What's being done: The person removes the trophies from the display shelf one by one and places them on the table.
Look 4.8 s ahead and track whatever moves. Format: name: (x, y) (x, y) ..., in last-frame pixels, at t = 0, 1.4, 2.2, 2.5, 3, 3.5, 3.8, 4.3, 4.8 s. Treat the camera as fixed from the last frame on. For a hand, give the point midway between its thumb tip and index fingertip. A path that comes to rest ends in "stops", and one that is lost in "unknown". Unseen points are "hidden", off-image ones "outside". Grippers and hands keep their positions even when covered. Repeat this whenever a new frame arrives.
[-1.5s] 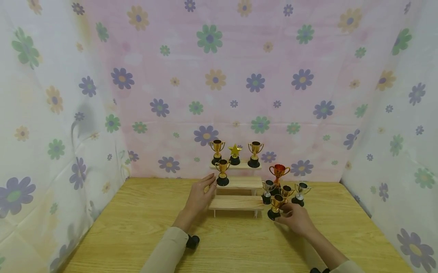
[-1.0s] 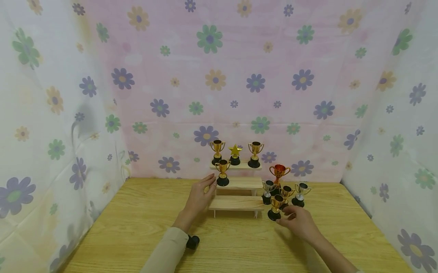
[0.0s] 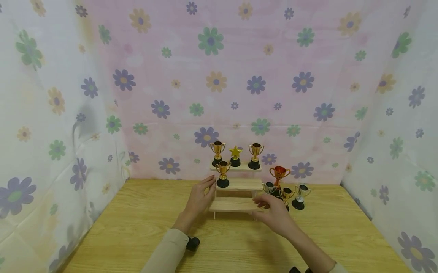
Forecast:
small gold cup trophy: (223, 174) (223, 174) (223, 173) (223, 173) (223, 173) (224, 172) (226, 173) (231, 175) (233, 178)
right hand: (246, 206) (224, 185) (219, 180) (218, 179) (217, 180) (217, 180) (219, 181) (224, 185) (227, 188)

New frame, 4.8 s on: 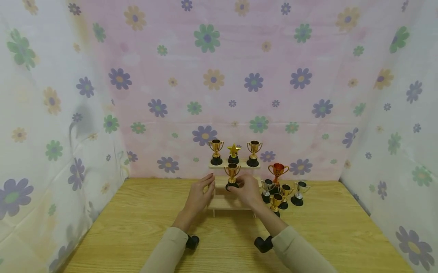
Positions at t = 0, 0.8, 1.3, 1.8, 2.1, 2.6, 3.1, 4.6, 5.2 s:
small gold cup trophy: (232, 176) (237, 181) (240, 185) (244, 192) (249, 197) (259, 206) (271, 212) (290, 212) (289, 214)
right hand: (226, 186) (231, 191) (233, 196) (238, 202) (242, 206) (253, 216) (265, 221) (284, 219) (283, 220)

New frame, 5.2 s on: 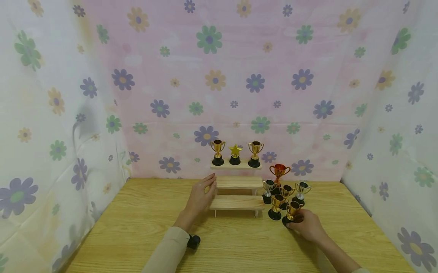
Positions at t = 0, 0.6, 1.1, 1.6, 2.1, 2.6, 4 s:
right hand: (284, 220) (289, 224) (283, 226) (265, 220) (253, 199) (253, 173) (251, 160)

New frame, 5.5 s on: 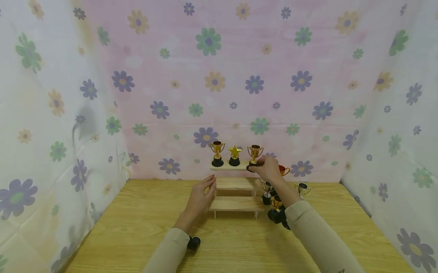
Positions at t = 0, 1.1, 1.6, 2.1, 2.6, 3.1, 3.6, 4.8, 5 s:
small gold cup trophy: (254, 158) (251, 165) (247, 172) (243, 179) (238, 188) (231, 197) (227, 203) (214, 221) (212, 222)
right hand: (247, 167) (245, 175) (241, 180) (236, 189) (232, 197) (226, 206) (222, 211) (209, 230) (208, 231)

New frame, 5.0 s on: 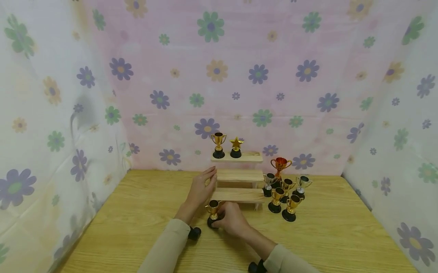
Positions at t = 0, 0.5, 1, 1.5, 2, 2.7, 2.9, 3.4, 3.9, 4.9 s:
right hand: (209, 223) (209, 224) (213, 225) (225, 215) (234, 202) (238, 176) (239, 170) (237, 156) (236, 153) (231, 153)

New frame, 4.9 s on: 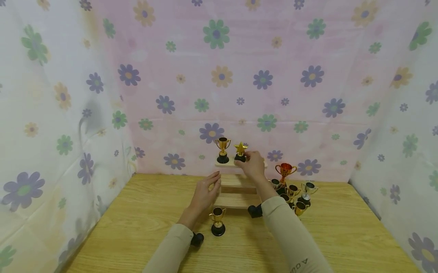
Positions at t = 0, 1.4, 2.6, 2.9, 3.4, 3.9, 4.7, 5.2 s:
gold star trophy: (240, 152) (241, 156) (243, 169) (242, 173) (242, 179) (241, 187) (240, 200) (239, 211)
right hand: (235, 157) (236, 160) (237, 173) (235, 180) (235, 186) (235, 193) (235, 211) (235, 221)

